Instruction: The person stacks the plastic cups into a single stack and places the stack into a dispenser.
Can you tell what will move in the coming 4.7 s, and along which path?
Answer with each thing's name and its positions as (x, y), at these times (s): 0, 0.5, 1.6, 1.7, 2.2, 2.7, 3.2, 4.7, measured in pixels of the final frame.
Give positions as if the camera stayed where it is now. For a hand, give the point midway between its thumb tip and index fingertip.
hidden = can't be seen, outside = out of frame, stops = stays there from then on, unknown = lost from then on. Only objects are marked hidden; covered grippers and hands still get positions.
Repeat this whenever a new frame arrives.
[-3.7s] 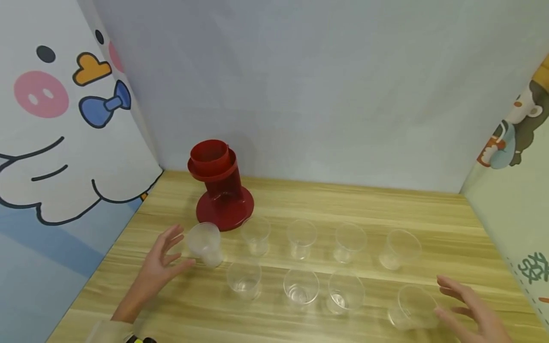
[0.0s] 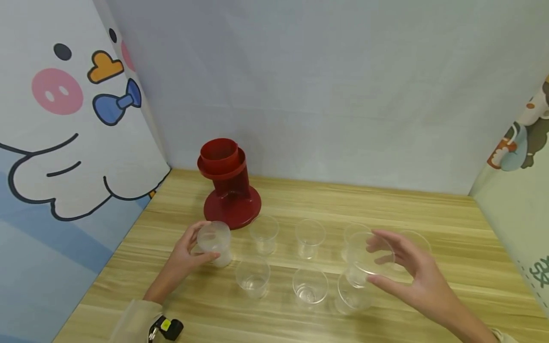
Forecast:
clear plastic cup: (369, 257) (347, 251) (298, 238) (293, 237) (273, 232) (251, 230) (243, 224) (214, 214)
right hand: (363, 249) (341, 242) (295, 230) (291, 229) (272, 226) (251, 224) (243, 220) (216, 208)

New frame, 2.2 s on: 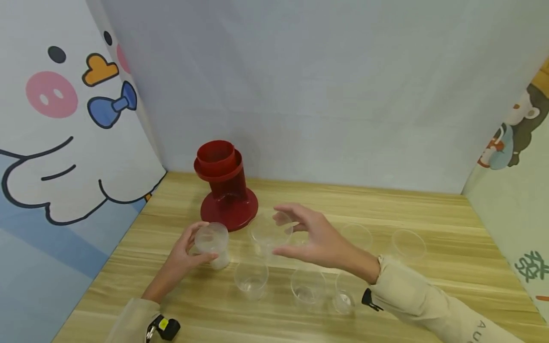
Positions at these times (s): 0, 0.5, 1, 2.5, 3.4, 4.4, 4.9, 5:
clear plastic cup: (271, 232) (249, 231) (240, 226) (212, 216) (209, 236) (211, 240) stops
right hand: (269, 227) (249, 225) (241, 221) (213, 209) (212, 225) (217, 230) (225, 226) (227, 226)

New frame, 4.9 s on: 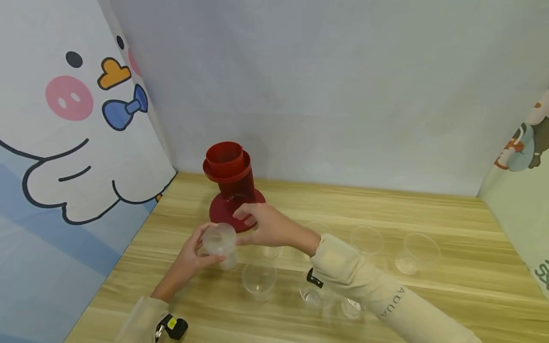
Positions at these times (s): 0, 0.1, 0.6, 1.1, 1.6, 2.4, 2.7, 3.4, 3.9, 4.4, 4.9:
clear plastic cup: (353, 305) (353, 305) (353, 305) (353, 305) (353, 305) (353, 305) (353, 305) (353, 305) (353, 305) (353, 305) (379, 281)
right hand: (235, 227) (237, 227) (245, 230) (261, 238) (276, 249) (310, 259) (319, 264) (345, 271) (355, 275) (356, 283) (352, 285)

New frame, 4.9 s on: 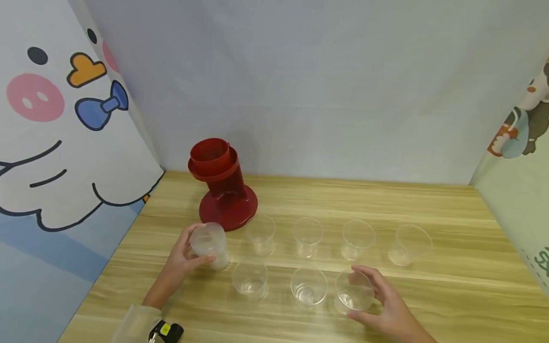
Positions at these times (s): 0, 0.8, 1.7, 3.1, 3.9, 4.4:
clear plastic cup: (353, 293) (352, 289) (344, 285) (293, 258) (282, 246) (268, 240)
right hand: (342, 282) (346, 278) (345, 268) (302, 245) (284, 234) (272, 229)

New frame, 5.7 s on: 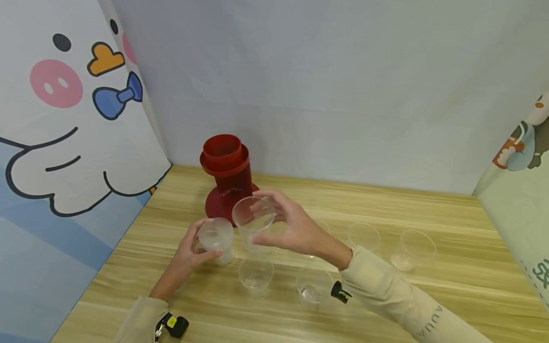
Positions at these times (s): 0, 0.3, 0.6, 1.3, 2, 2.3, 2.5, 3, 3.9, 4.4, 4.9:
clear plastic cup: (254, 220) (246, 218) (241, 216) (229, 209) (219, 209) (215, 211) (215, 213) (215, 224) (215, 235) stops
right hand: (250, 214) (244, 213) (240, 211) (228, 202) (217, 202) (214, 205) (213, 208) (214, 215) (216, 225) (217, 226) (224, 225)

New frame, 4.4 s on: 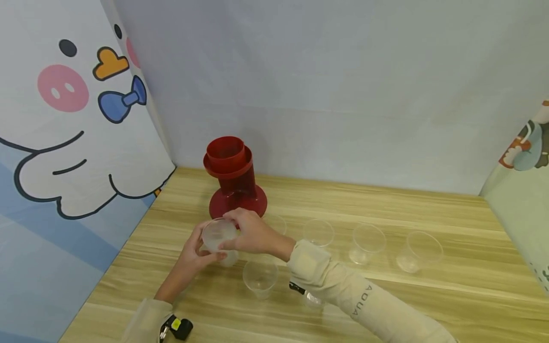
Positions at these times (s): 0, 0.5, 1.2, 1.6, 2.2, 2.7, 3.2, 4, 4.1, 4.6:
clear plastic cup: (313, 298) (313, 298) (313, 298) (313, 298) (313, 298) (313, 298) (313, 298) (313, 298) (313, 298) (321, 284)
right hand: (221, 228) (228, 227) (236, 232) (246, 236) (266, 247) (286, 253) (300, 260) (313, 275) stops

